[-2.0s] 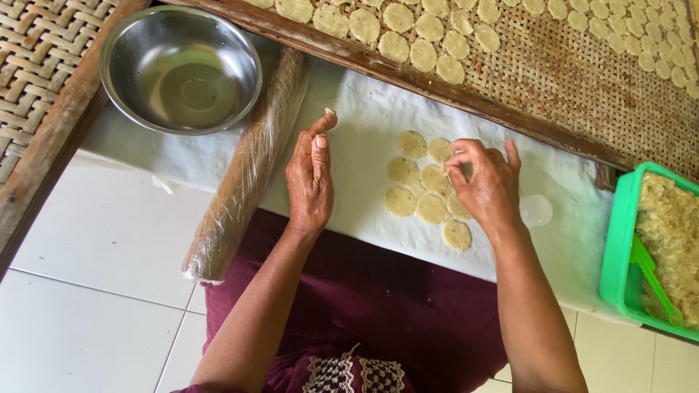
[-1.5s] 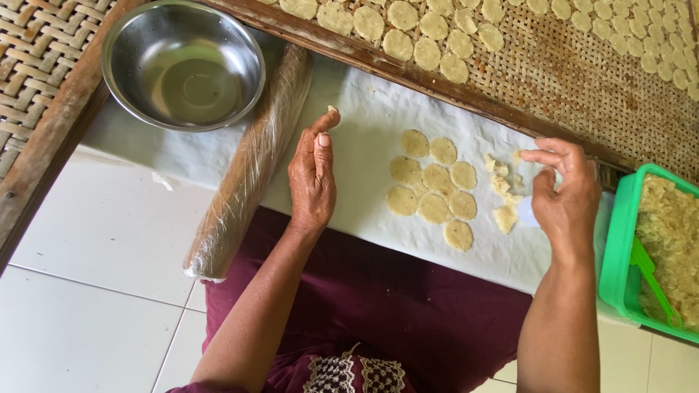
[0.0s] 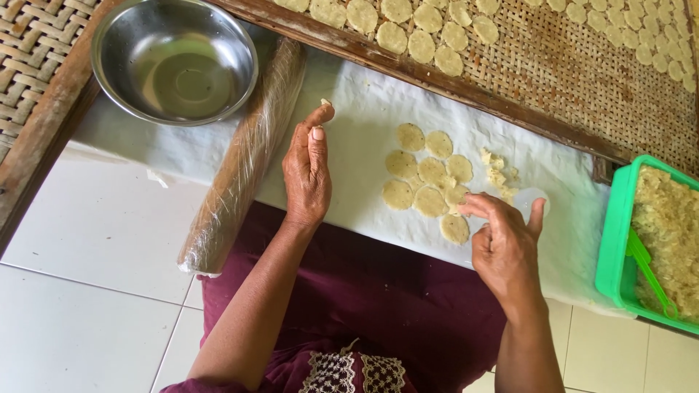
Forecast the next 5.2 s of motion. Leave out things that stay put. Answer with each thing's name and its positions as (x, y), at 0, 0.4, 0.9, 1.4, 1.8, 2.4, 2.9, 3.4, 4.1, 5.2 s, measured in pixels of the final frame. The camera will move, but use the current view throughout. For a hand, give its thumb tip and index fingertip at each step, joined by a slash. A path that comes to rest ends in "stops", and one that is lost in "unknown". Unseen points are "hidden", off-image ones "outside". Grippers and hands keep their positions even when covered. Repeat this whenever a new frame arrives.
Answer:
small dough scrap: hidden hidden hidden hidden hidden (450, 211) (456, 217) (512, 172) hidden hidden
right hand: (487, 229)/(471, 196) (509, 223)/(500, 198) (468, 218)/(467, 194) (467, 222)/(452, 198) (502, 221)/(495, 200) (447, 230)/(449, 222) (467, 225)/(467, 209) (526, 178)/(525, 169) (514, 169)/(531, 153) (536, 176)/(507, 147)

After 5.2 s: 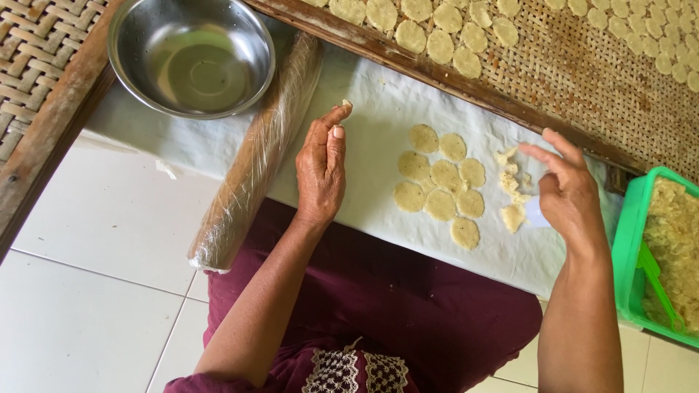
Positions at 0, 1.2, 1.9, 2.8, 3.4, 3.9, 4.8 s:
small dough scrap: hidden hidden hidden (443, 206) (522, 184) (526, 187) hidden
right hand: (551, 180)/(522, 149) (459, 212)/(428, 186) (457, 212)/(430, 187) (462, 215)/(458, 210) (529, 187)/(537, 182) (543, 192)/(547, 188) (498, 212)/(470, 190)

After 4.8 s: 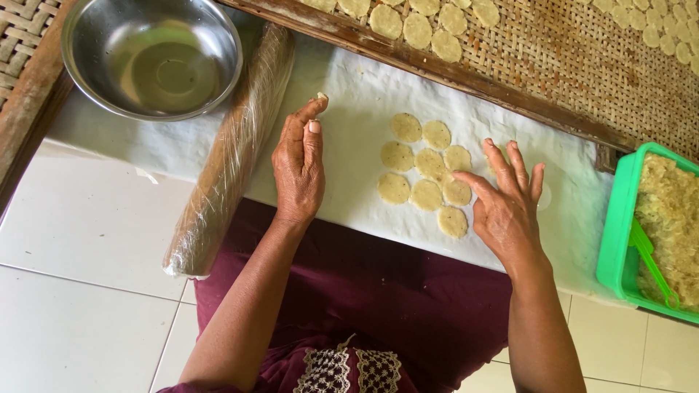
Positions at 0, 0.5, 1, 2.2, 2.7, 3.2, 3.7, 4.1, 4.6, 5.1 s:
right hand: (485, 200)/(455, 179) (475, 198)/(449, 174) (471, 198)/(446, 183) (479, 199)/(450, 183) (466, 194)/(441, 188) (465, 188)/(453, 175) (454, 182)/(457, 178) (458, 189)/(445, 174) (477, 200)/(459, 183) (471, 200)/(449, 173)

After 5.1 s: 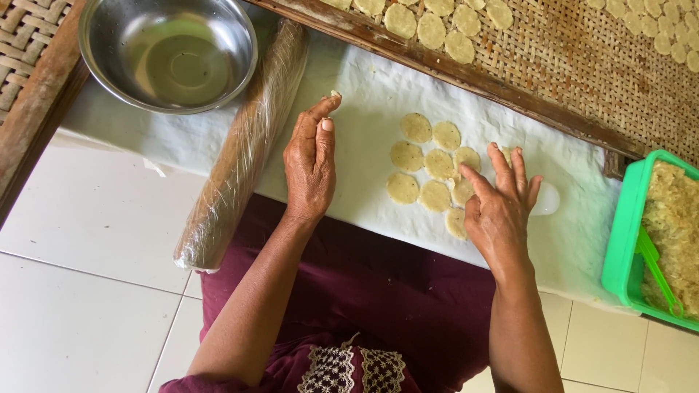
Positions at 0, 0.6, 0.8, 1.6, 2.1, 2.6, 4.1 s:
right hand: (479, 202)/(458, 175) (479, 200)/(464, 170) (471, 209)/(453, 183) (466, 210)/(450, 185) (486, 211)/(471, 195) (469, 197)/(451, 185) (510, 192)/(472, 186)

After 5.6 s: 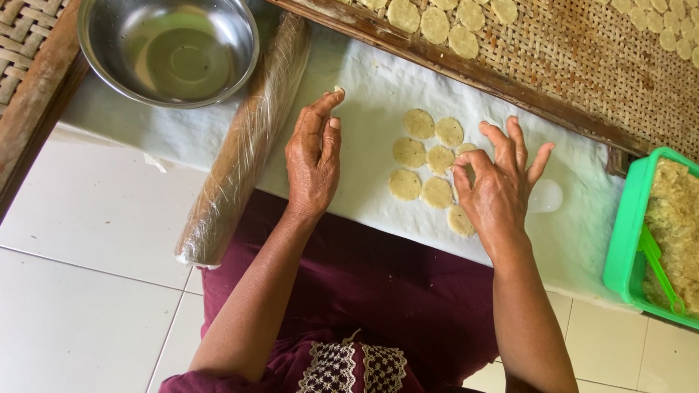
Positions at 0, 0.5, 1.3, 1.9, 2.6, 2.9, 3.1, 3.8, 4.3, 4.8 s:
left hand: (335, 118)/(338, 94) (336, 118)/(340, 94) (333, 121)/(338, 95) (333, 123)/(339, 96) (334, 126)/(340, 97) (335, 126)/(341, 97) (335, 127)/(341, 97) (334, 129)/(342, 100) (341, 130)/(324, 88) (348, 136)/(352, 107)
right hand: (455, 170)/(460, 167) (464, 181)/(453, 175) (476, 189)/(456, 187) (460, 183)/(452, 179) (451, 180)/(446, 177) (477, 189)/(447, 170) (476, 194)/(445, 172) (498, 195)/(465, 177) (186, 154)/(188, 54) (184, 133)/(182, 90)

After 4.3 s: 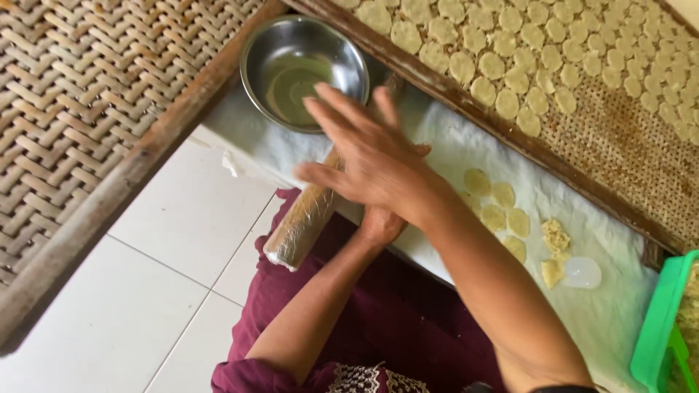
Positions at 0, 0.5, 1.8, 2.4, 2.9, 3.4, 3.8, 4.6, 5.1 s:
round dough disc: (516, 249) (516, 249) (516, 249) (533, 290) (552, 288) (595, 181) (566, 134) (568, 129) (570, 127)
left hand: (418, 177)/(411, 140) (419, 183)/(428, 159) (416, 181)/(433, 158) (415, 182)/(432, 159) (413, 183)/(432, 160) (418, 185)/(437, 162) stops
right hand: (302, 176)/(315, 98) (286, 155)/(295, 122) (533, 291)/(532, 283) (527, 286)/(530, 265) (570, 292)/(567, 275) (617, 190)/(617, 170) (589, 139)/(583, 120) (591, 139)/(586, 121) (587, 145)/(580, 119)

